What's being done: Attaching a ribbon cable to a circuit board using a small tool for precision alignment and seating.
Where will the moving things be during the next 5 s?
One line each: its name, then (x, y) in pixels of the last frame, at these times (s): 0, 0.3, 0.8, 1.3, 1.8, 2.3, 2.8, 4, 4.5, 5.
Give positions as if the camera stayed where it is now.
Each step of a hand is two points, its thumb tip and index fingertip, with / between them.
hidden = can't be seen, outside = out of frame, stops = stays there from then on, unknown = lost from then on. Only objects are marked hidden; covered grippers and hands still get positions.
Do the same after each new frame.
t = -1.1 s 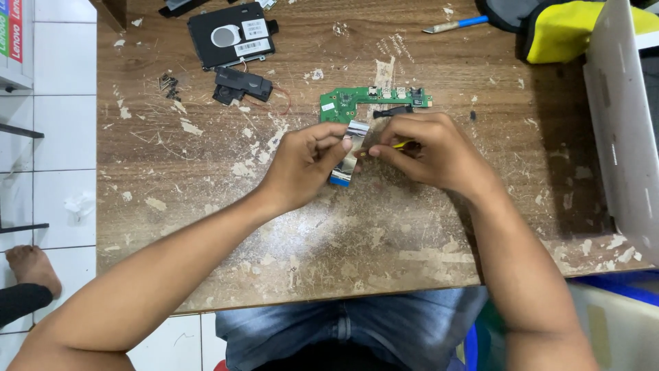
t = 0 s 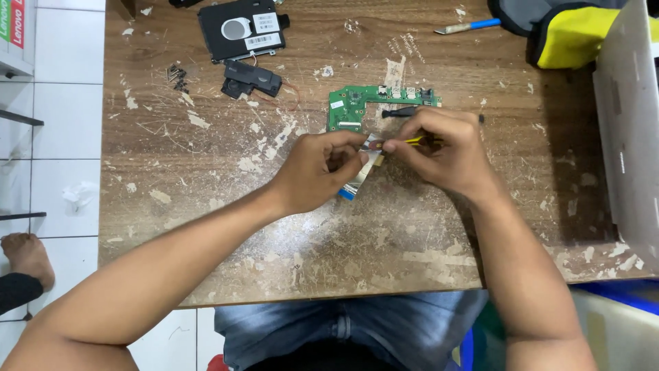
silver ribbon cable with blue tabs: (362, 170) (362, 166) (363, 167) (361, 166) (360, 166) (351, 151) (356, 143) (367, 153) stops
small yellow-handled tool: (410, 141) (425, 118) (428, 119) (433, 120) (432, 114) (417, 139) (398, 161) (402, 137) (398, 139) (404, 137)
left hand: (360, 159)/(370, 149) (357, 155)/(367, 146) (356, 156)/(366, 146) (357, 156)/(367, 148) (357, 157)/(364, 151) (361, 151)/(360, 117) (357, 140)/(348, 148) (361, 175)/(370, 140) stops
right hand: (384, 142)/(398, 145) (398, 118)/(417, 121) (400, 121)/(417, 125) (403, 120)/(421, 126) (407, 108)/(423, 116) (388, 140)/(397, 143) (377, 173)/(377, 168) (375, 134)/(383, 136) (370, 137)/(384, 142) (374, 131)/(394, 140)

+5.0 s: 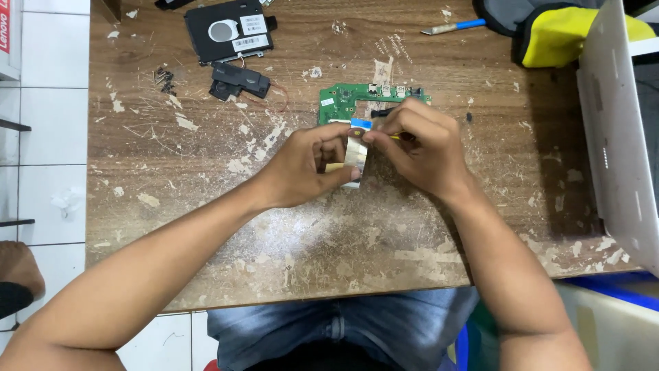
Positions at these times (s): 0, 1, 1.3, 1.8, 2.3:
small yellow-handled tool: (393, 136) (398, 139) (407, 137) (402, 137) (394, 144)
left hand: (351, 175)/(360, 141) (356, 182)/(361, 159) (354, 181)/(361, 155) stops
right hand: (363, 131)/(383, 140) (371, 139)/(391, 148) (378, 141)/(401, 149) (374, 138)/(395, 147) (368, 142)/(386, 150)

